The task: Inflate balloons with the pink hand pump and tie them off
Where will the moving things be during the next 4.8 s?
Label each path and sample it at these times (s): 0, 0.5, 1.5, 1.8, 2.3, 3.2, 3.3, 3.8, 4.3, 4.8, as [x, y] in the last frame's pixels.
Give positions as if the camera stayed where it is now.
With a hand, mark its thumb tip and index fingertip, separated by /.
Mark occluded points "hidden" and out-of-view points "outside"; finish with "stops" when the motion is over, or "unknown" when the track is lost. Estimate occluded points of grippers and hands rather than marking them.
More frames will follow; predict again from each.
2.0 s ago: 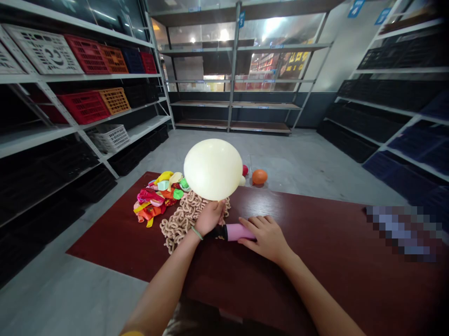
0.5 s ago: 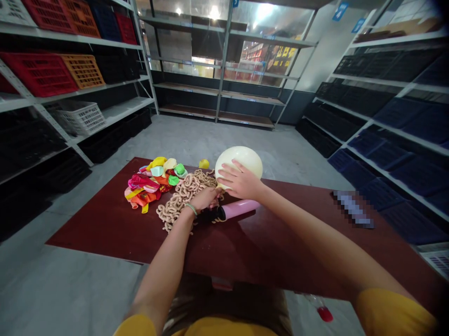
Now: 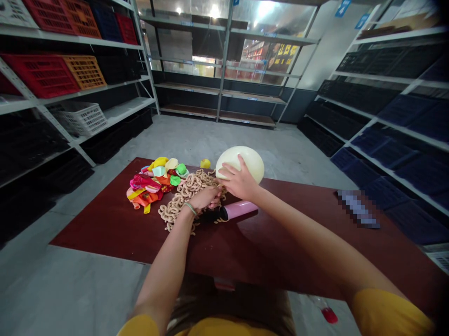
cream inflated balloon: [240, 168] [252, 170] [260, 166] [245, 159] [215, 158] [230, 167] [230, 166] [236, 173] [229, 165] [256, 164]
beige string piece: hidden hidden hidden hidden hidden [229, 151] [230, 148] [207, 151] [220, 164] [243, 167]
left hand: [224, 186]/[219, 196] [228, 188]/[225, 195] [225, 183]/[222, 186] [218, 180]/[215, 184] [204, 178]/[202, 181] [208, 180]/[208, 182] [209, 181]/[208, 183] [208, 181]/[208, 182] [212, 172]/[212, 172] [233, 164]/[229, 166]
right hand: [224, 184]/[216, 181] [235, 184]/[230, 185] [242, 185]/[231, 182] [231, 186]/[219, 179] [217, 196]/[216, 199] [237, 126]/[235, 123] [234, 120]/[233, 117] [214, 140]/[214, 141] [231, 163]/[230, 165] [256, 175]/[256, 177]

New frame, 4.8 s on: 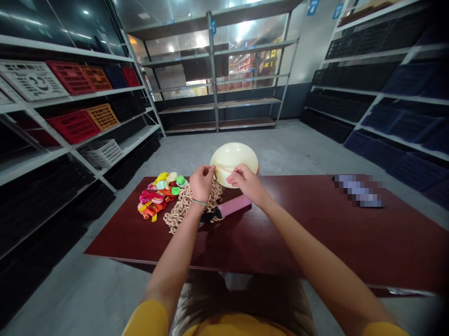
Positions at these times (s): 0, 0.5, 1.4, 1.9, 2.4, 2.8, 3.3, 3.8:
cream inflated balloon: [234, 164] [221, 152] [225, 177] [224, 178] [226, 177] [230, 182] [235, 182] [236, 179]
beige string piece: [222, 169] [222, 174] [228, 179] [228, 186] [223, 184] [221, 184] [217, 192] [216, 191]
left hand: [213, 168]/[213, 170] [218, 168]/[216, 170] [217, 192]/[223, 183] [225, 195]/[224, 199] [228, 197]/[225, 200] [221, 193]/[222, 202] [220, 194]/[222, 203] [220, 189]/[220, 195]
right hand: [232, 174]/[233, 175] [231, 173]/[231, 174] [237, 168]/[235, 169] [230, 175]/[229, 176] [220, 186]/[222, 179] [222, 179]/[220, 179] [223, 191]/[221, 192] [228, 194]/[229, 198]

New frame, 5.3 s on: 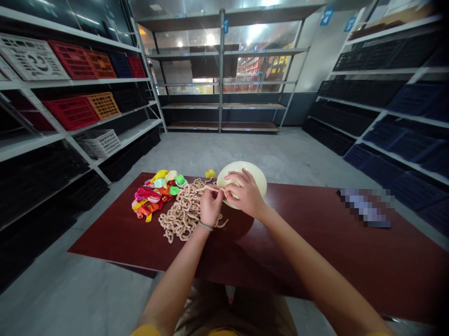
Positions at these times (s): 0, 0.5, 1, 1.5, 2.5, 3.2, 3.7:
cream inflated balloon: [242, 184] [237, 177] [242, 177] [239, 172] [254, 174] stops
beige string piece: [214, 189] [214, 197] [218, 199] [226, 193] [247, 124] hidden hidden
left hand: [221, 189]/[220, 190] [224, 197]/[225, 197] [226, 199]/[228, 198] [223, 194]/[223, 196] unknown
right hand: [228, 191]/[226, 194] [230, 197]/[228, 196] [236, 196]/[233, 198] [243, 195]/[240, 195] [256, 188]/[256, 176] [235, 203]/[232, 205] [251, 178]/[249, 167]

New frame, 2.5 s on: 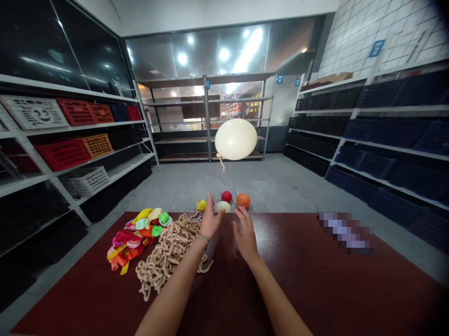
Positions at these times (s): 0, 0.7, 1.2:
right hand: [236, 222]/[235, 210] [219, 240]/[217, 242] [228, 213]/[227, 202]

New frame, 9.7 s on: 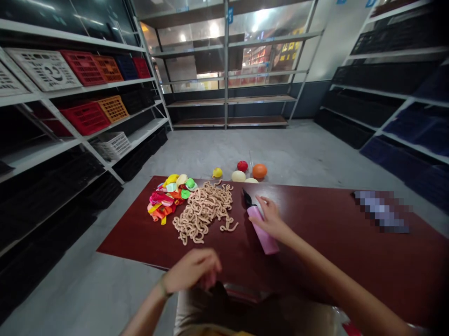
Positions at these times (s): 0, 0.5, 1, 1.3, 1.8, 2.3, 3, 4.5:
pink hand pump: [261, 227] [270, 224] [270, 224] [262, 213] [262, 224] stops
left hand: [216, 257]/[219, 272] [267, 255]/[273, 233] [263, 252]/[269, 231] [256, 241]/[263, 227] [246, 217]/[245, 205] [240, 212]/[244, 205] [224, 198]/[225, 209] [234, 201]/[235, 207]

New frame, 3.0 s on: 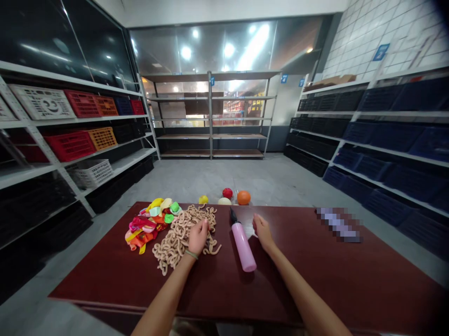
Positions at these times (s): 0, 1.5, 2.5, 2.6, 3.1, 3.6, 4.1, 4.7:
pink hand pump: [242, 244] [244, 243] [197, 242] [197, 241] [214, 234] [234, 221] [232, 229] [232, 229]
red uninflated balloon: hidden [138, 223] [138, 223] [138, 223] [136, 224] [190, 198] [193, 207] [192, 207]
left hand: [207, 217]/[208, 230] [217, 222]/[218, 229] [146, 226]/[146, 234] [150, 222]/[149, 234] [143, 226]/[144, 235] [193, 198]/[194, 196] [192, 204]/[194, 201] [195, 205]/[196, 203]
right hand: [254, 212]/[257, 224] [234, 236]/[236, 224] [194, 238]/[192, 220] [194, 238]/[192, 220] [210, 236]/[208, 221] [234, 229]/[235, 210] [237, 236]/[231, 219] [238, 237]/[233, 221]

